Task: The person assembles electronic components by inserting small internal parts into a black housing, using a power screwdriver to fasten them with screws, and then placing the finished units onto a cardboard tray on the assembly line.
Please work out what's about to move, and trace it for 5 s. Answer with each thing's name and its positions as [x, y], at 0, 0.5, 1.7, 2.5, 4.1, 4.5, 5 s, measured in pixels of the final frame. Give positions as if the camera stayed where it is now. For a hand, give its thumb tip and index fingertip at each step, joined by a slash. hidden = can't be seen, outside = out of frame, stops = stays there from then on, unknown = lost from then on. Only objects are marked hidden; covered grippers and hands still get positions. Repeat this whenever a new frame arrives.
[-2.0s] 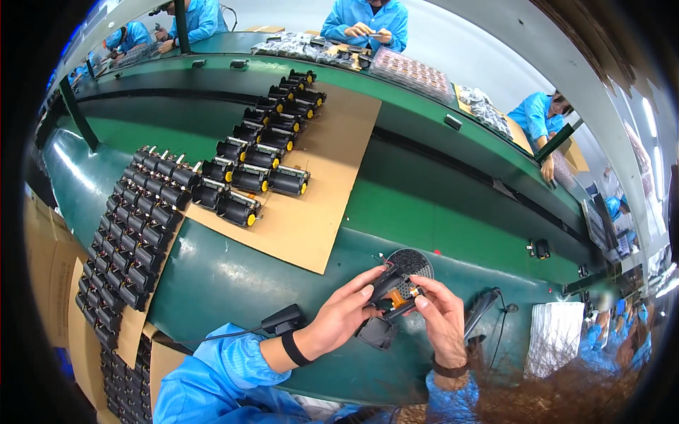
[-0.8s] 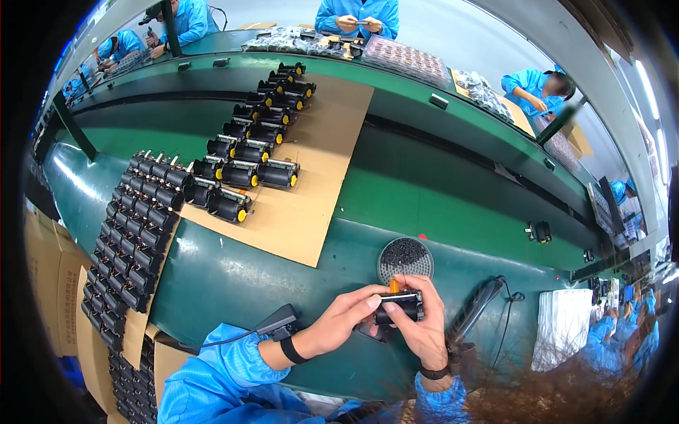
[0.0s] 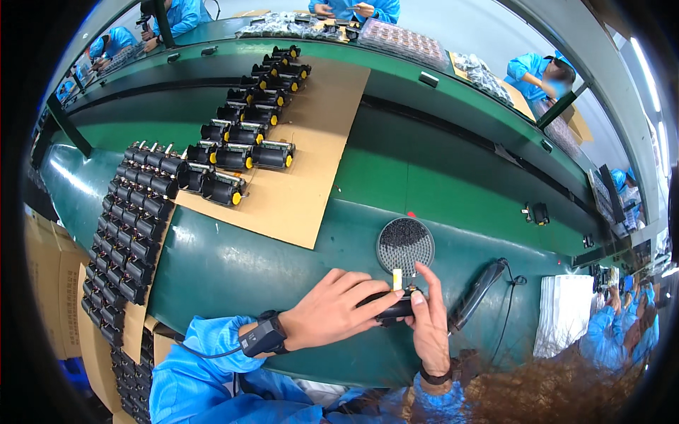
black electric screwdriver: [478, 291] [477, 293] [470, 244] [500, 284] [486, 294] [472, 251] [465, 248]
right hand: [416, 291]/[420, 263] [471, 292]/[500, 277] [501, 262]/[471, 228] [548, 308]/[513, 267] [522, 321]/[490, 279] [508, 261]/[474, 234] [495, 258]/[465, 233]

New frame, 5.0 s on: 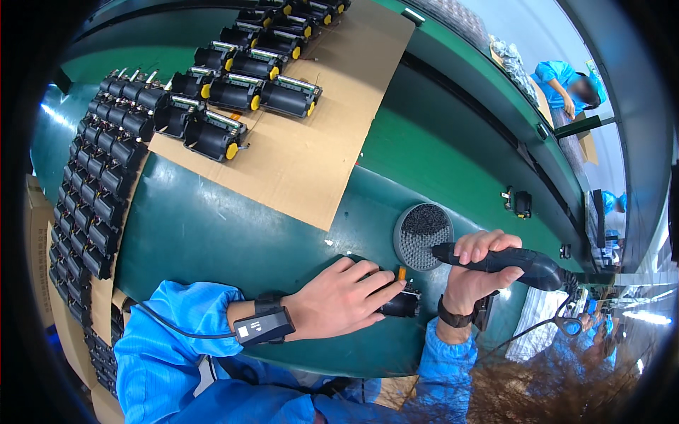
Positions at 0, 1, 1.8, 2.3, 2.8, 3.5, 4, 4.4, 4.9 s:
black printer housing with yellow gear: [398, 303] [395, 304] [391, 303] [389, 302] [390, 308] [278, 287] [101, 310] [98, 288] hidden
black electric screwdriver: [501, 262] [477, 326] [470, 328] [480, 327] [487, 288] hidden hidden hidden [505, 292]
right hand: [524, 278]/[494, 239] [501, 361]/[479, 313] [481, 365]/[462, 311] [501, 360]/[478, 309] [520, 269]/[500, 275] [500, 281]/[493, 271] [491, 324]/[497, 286] [497, 268]/[488, 284] [507, 245]/[510, 253]

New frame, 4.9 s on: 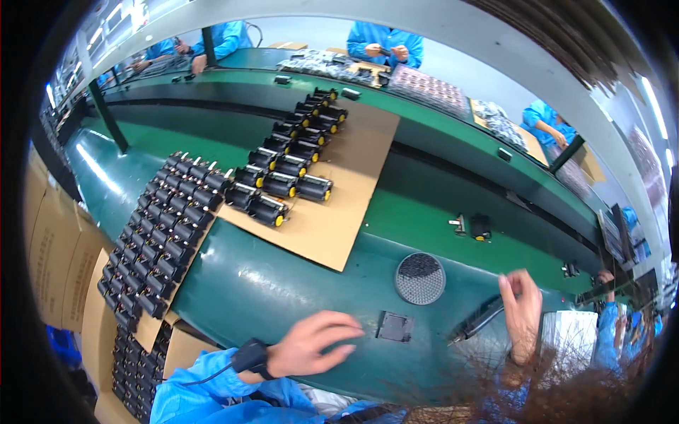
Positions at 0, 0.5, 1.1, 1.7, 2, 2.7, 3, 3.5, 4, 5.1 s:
black printer housing with yellow gear: [481, 227] [475, 221] [409, 271] [406, 268] [410, 267] [410, 276] [409, 278] [413, 281] [416, 293] [416, 300]
print head with orange ribbon cable: [459, 224] [459, 224] [459, 224] [450, 221] [442, 250] [419, 277] [419, 277] stops
left hand: [350, 347]/[359, 331] [407, 298]/[420, 275] [399, 285]/[412, 263] [395, 269]/[413, 255] [396, 273]/[408, 253] [405, 298]/[411, 260] [407, 309]/[411, 261] [404, 298]/[405, 265] [395, 288]/[406, 278] [401, 291]/[412, 284]
right hand: [503, 277]/[510, 284] [472, 230]/[487, 215] [450, 229]/[465, 217] [455, 225]/[460, 207] [449, 264]/[459, 245] [418, 295]/[436, 280] [416, 293]/[436, 282] [418, 292]/[436, 278] [407, 296]/[423, 266] [411, 300]/[425, 267]

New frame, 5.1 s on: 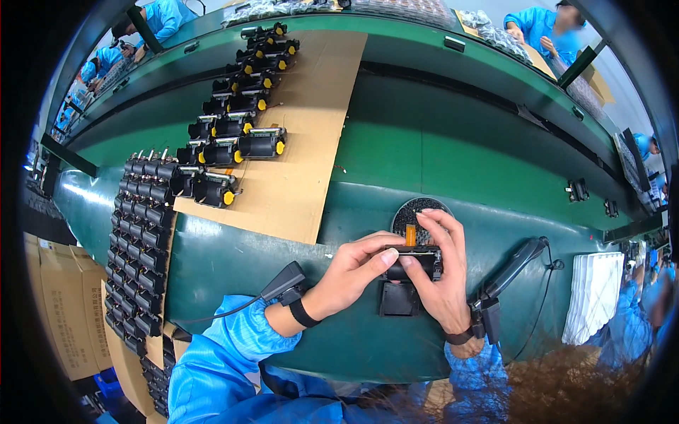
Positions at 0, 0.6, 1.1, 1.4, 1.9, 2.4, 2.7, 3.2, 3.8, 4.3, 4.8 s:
black printer housing with yellow gear: [413, 264] [410, 257] [389, 248] [360, 128] [298, 29] [286, 36] stops
black printer housing with yellow gear: [579, 190] [579, 190] [579, 190] [579, 190] [579, 190] [579, 190] [569, 180] [552, 164] [414, 248] [390, 242] [393, 240]
print head with orange ribbon cable: [413, 249] [416, 248] [403, 222] [388, 111] hidden hidden hidden hidden hidden hidden hidden
print head with orange ribbon cable: [570, 191] [570, 191] [570, 191] [570, 191] [570, 191] [570, 191] [570, 191] [570, 191] [570, 191] [537, 179] [510, 199]
left hand: [394, 252]/[408, 238] [400, 260]/[410, 240] [389, 221]/[408, 220] [366, 214]/[408, 223] [418, 274]/[434, 252] [402, 266]/[415, 259] [387, 260]/[398, 256] [377, 249]/[390, 244] [403, 251]/[418, 240] [382, 255]/[393, 227] [375, 240]/[397, 215]
right hand: [409, 258]/[421, 215] [423, 251]/[445, 205] [423, 265]/[412, 227] [407, 158]/[409, 99] [305, 29]/[322, 14] [322, 38]/[332, 29] [509, 108]/[517, 96] [543, 170]/[555, 157] [550, 185]/[562, 174] [534, 168]/[535, 168] [506, 198]/[517, 173]

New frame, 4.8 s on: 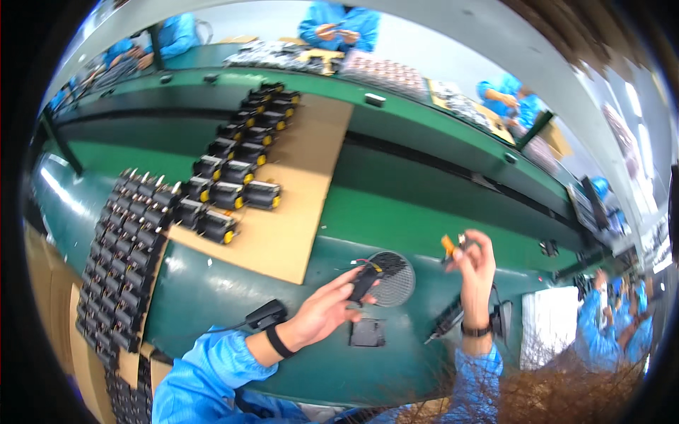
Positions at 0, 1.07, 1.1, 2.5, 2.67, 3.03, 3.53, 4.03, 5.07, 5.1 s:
black printer housing with yellow gear: [364, 282] [368, 290] [369, 290] [377, 303] [375, 301] [377, 311] [375, 312] [380, 315] [370, 338] [371, 337]
print head with orange ribbon cable: [455, 249] [377, 297] [377, 297] [377, 302] [372, 298] [373, 297] [374, 299] [378, 302] [371, 324] [373, 323]
left hand: [348, 283]/[365, 265] [369, 314]/[370, 268] [370, 314]/[371, 269] [369, 318]/[378, 291] [367, 315]/[376, 290] [361, 301]/[363, 287] [358, 301]/[361, 293] [364, 306]/[371, 302] [358, 350]/[373, 323] [357, 350]/[372, 324]
right hand: [456, 250]/[465, 230] [377, 305]/[397, 286] [377, 305]/[397, 286] [387, 306]/[392, 270] [387, 317]/[408, 270] [373, 309]/[378, 278] [370, 306]/[373, 285] [377, 306]/[381, 286] [454, 304]/[452, 318] [469, 300]/[468, 323]

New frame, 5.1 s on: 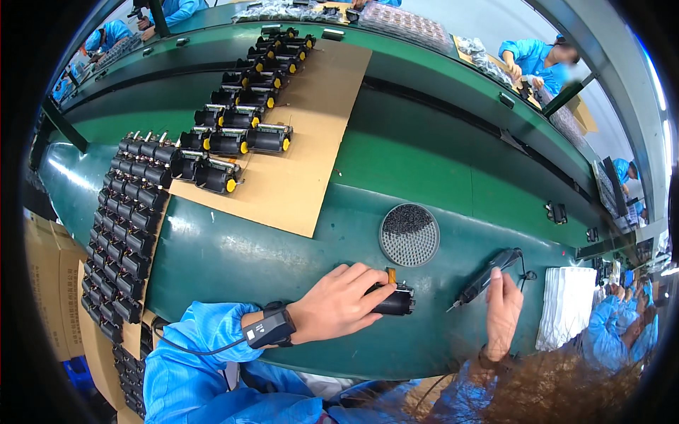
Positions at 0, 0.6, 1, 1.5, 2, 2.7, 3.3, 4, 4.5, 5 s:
black electric screwdriver: [485, 277] [496, 264] [483, 208] [461, 217] [458, 209] [448, 278] [435, 270] [426, 262] [456, 217] [457, 219]
right hand: [496, 267]/[492, 292] [520, 266]/[513, 247] [548, 235]/[523, 193] [519, 264]/[492, 229] [511, 253]/[485, 227] [504, 345]/[482, 294] [480, 340]/[461, 288] [490, 317]/[470, 276] [507, 226]/[502, 223] unknown

